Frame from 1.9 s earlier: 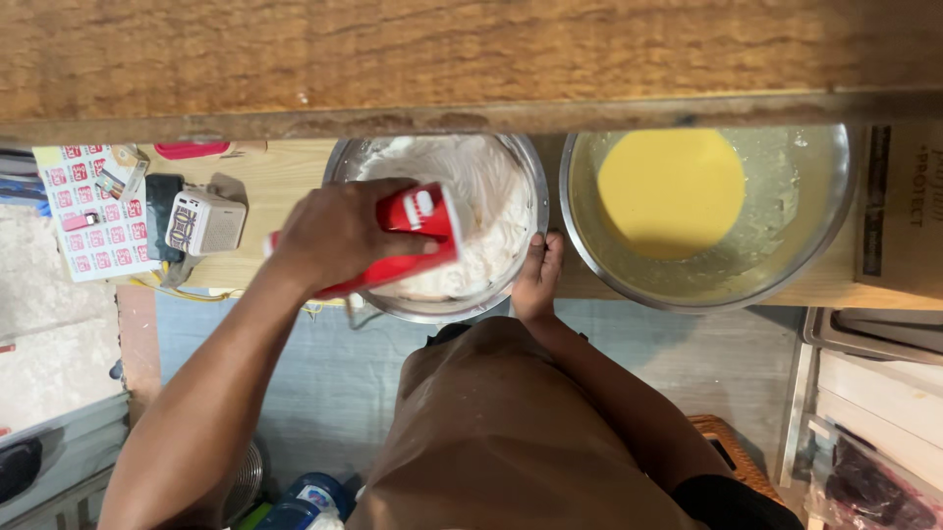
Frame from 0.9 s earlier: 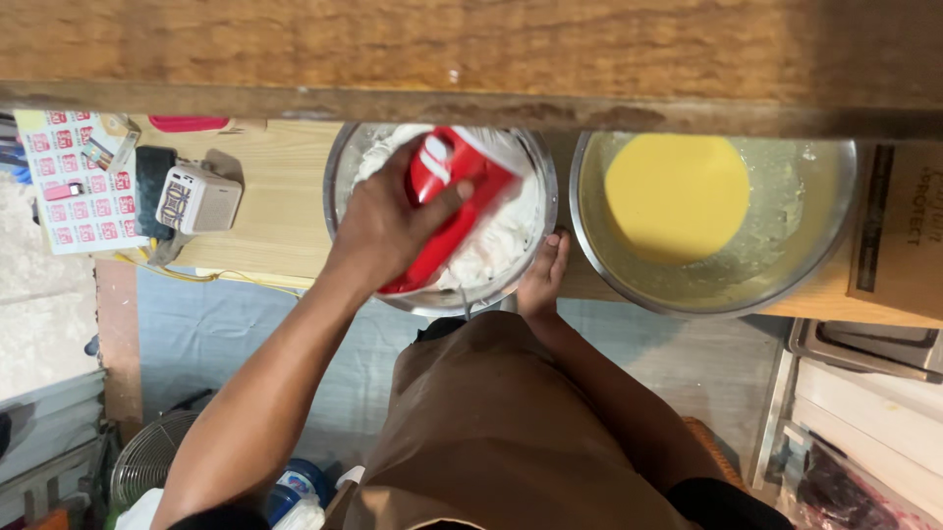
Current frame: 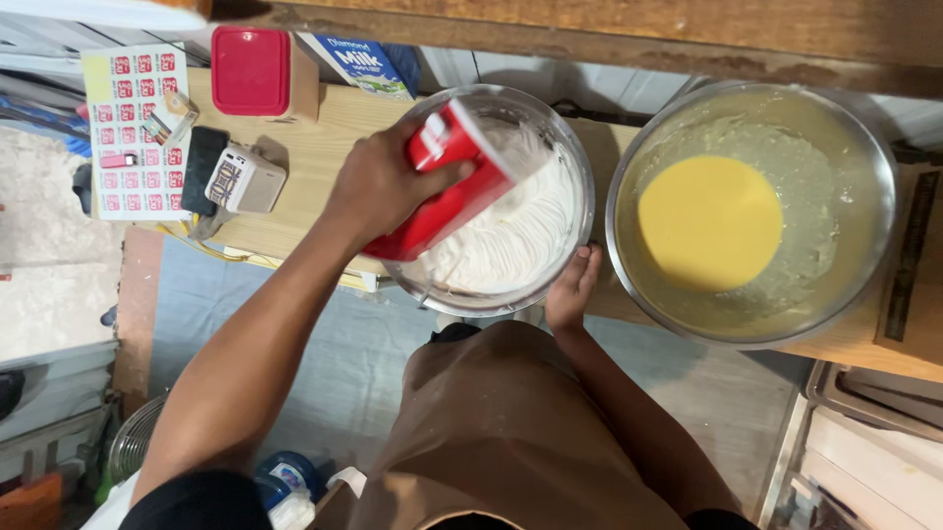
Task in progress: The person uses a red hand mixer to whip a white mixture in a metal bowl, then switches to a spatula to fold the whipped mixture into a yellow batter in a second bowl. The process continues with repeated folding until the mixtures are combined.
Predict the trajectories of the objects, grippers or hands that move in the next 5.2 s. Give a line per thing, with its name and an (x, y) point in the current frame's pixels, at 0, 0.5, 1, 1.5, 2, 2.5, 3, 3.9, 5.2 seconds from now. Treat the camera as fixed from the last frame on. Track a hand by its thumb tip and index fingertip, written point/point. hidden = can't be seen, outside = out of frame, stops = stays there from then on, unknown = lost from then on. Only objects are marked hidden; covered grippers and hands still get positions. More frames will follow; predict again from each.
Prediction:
red hand mixer: (442, 180) (458, 184) (383, 232) (435, 183) (478, 189) (435, 239) (399, 206) (479, 195) (443, 233)
left hand: (469, 175)/(431, 137) (493, 183)/(460, 128) (413, 233)/(386, 177) (467, 196)/(428, 135) (506, 201)/(479, 128) (473, 246)/(455, 179) (454, 228)/(427, 160) (503, 212)/(483, 138) (478, 228)/(457, 170)

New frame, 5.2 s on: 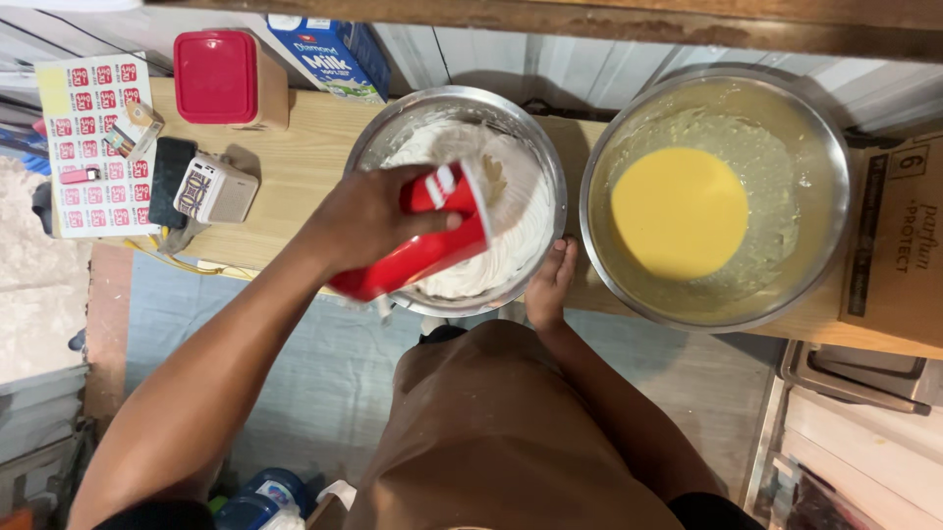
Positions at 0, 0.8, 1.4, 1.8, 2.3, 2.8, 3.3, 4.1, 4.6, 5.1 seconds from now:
red hand mixer: (420, 233) (439, 185) (456, 187) (383, 239) (421, 167) (441, 181) (388, 208) (434, 179) (437, 179) (424, 183)
left hand: (454, 226)/(431, 170) (465, 190)/(433, 128) (479, 169)/(454, 131) (419, 236)/(398, 180) (450, 172)/(415, 113) (473, 182)/(449, 124) (416, 201)/(384, 144) (473, 176)/(439, 112) (470, 167)/(442, 111) (410, 115)/(419, 126)
right hand: (560, 239)/(548, 236) (565, 233)/(556, 229) (566, 239)/(555, 233) (561, 240)/(550, 237) (568, 235)/(557, 233) (571, 231)/(562, 222) (569, 231)/(565, 220) (566, 230)/(550, 230) (569, 228)/(554, 224) (578, 220)/(566, 216)

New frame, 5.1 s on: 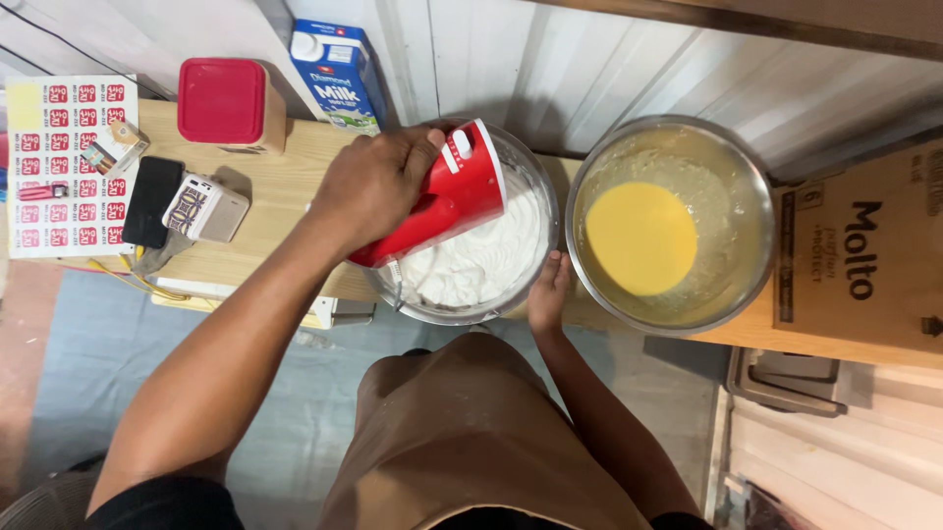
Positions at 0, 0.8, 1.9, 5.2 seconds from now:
red hand mixer: (442, 194) (164, 310) (276, 238) (271, 240)
left hand: (439, 132)/(437, 146) (212, 366)/(193, 321) (345, 279)/(286, 247) unknown
right hand: (558, 242)/(544, 241) (526, 381)/(539, 377) (545, 448)/(555, 434) (727, 336)/(733, 310)

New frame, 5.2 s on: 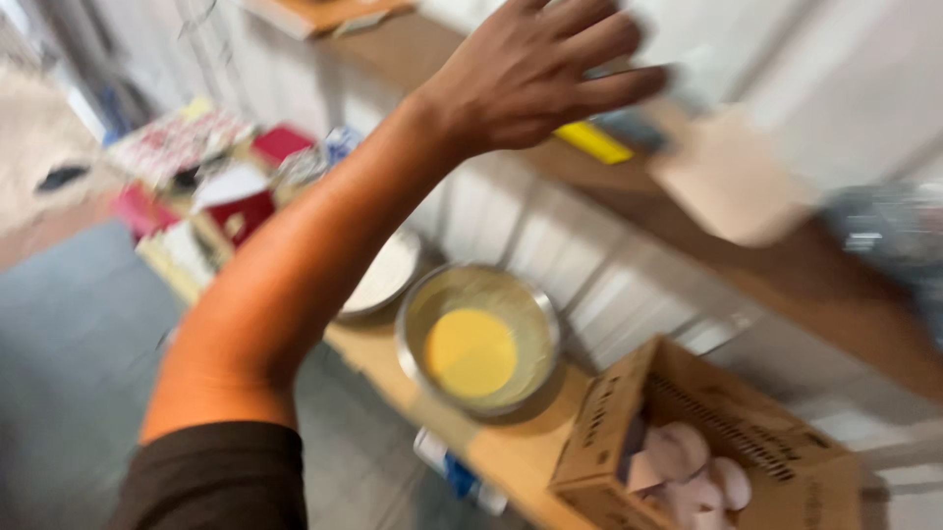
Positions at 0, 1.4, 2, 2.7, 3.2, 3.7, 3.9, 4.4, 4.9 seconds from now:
white spatula: (707, 155) (292, 264) (317, 289) (398, 296) (401, 279) (308, 287) (307, 295) (306, 263) (460, 329)
metal bowl of whipped white mixture: (376, 272) (349, 267) (337, 263) (343, 262) (343, 262) (340, 253) (337, 248) (346, 259) (339, 248)
left hand: (579, 88)/(630, 80) (239, 279)/(238, 276) (275, 286)/(286, 287) (346, 288)/(360, 285) (337, 278)/(348, 274) (258, 280)/(260, 280) (267, 285)/(278, 285) (272, 257)/(284, 260) (400, 304)/(412, 302)
right hand: (523, 509)/(544, 495) (379, 340)/(393, 328) (366, 353)/(397, 338) (410, 394)/(431, 396) (386, 377)/(386, 379) (385, 328)/(383, 332) (390, 328)/(387, 329) (412, 345)/(409, 340) (441, 463)/(435, 459)

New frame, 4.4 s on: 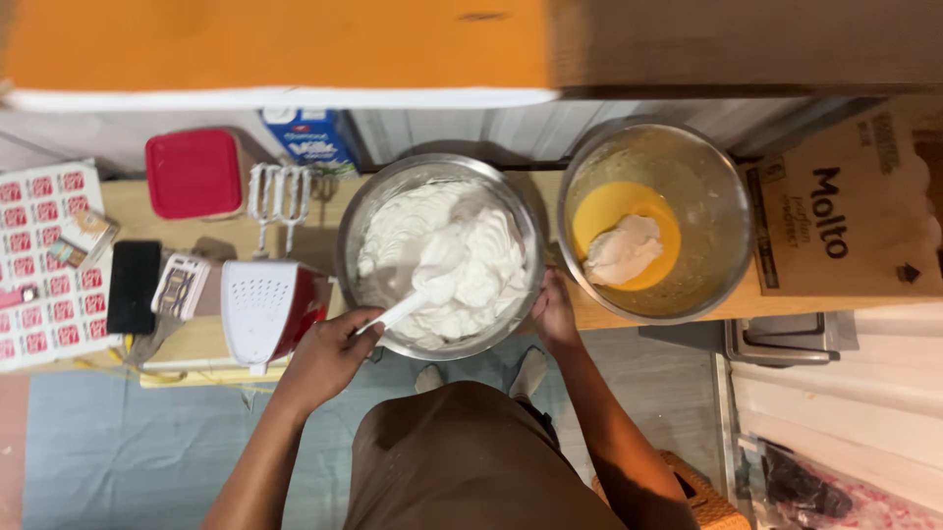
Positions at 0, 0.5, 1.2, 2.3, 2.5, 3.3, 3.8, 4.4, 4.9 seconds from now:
white spatula: (413, 299) (611, 227) (590, 269) (545, 213) (592, 308) (556, 236) (555, 249) (627, 302) (639, 299)
metal bowl of yellow batter: (656, 221) (656, 221) (654, 221) (672, 214) (662, 221) (683, 213) (694, 216) (682, 221) (680, 228)
left hand: (382, 330)/(384, 315) (535, 253)/(538, 239) (553, 280)/(546, 274) (513, 265)/(515, 242) (566, 314)/(566, 310) (548, 285)/(540, 272) (540, 296)/(537, 288) (608, 311)/(595, 315) (608, 311)/(600, 314)
right hand: (553, 270)/(538, 264) (647, 335)/(633, 333) (675, 291)/(668, 292) (705, 272)/(684, 270) (700, 270)/(676, 270) (721, 260)/(694, 260) (728, 272)/(701, 268) (717, 278)/(686, 270) (709, 290)/(688, 279)

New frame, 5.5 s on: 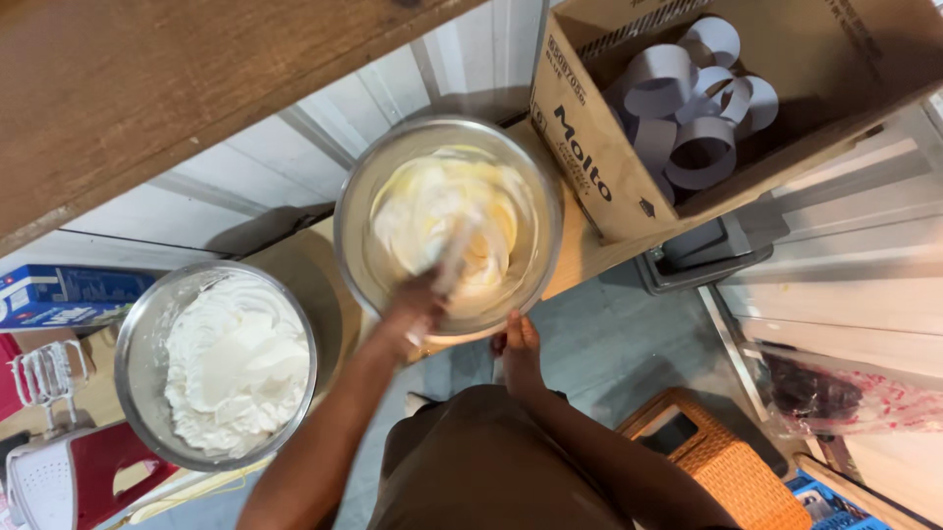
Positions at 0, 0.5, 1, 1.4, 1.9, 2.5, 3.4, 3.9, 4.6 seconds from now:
white spatula: (454, 253) (447, 254) (440, 249) (483, 286) (484, 262) (450, 234) (423, 242) (383, 258) (493, 294)
metal bowl of yellow batter: (448, 228) (447, 226) (449, 227) (454, 225) (454, 226) (453, 223) (443, 224) (430, 220) (440, 235)
left hand: (444, 293)/(449, 275) (443, 282)/(448, 276) (425, 288)/(427, 262) (458, 304)/(461, 304) (470, 295)/(475, 303) (429, 285)/(432, 257) (415, 280)/(415, 277) (380, 300)/(365, 275) (477, 313)/(478, 298)
right hand: (534, 287)/(514, 289) (545, 286)/(523, 289) (537, 291)/(518, 297) (536, 280)/(518, 295) (538, 290)/(519, 293) (546, 282)/(523, 276) (539, 288)/(520, 301) (559, 256)/(538, 275) (543, 280)/(524, 275)

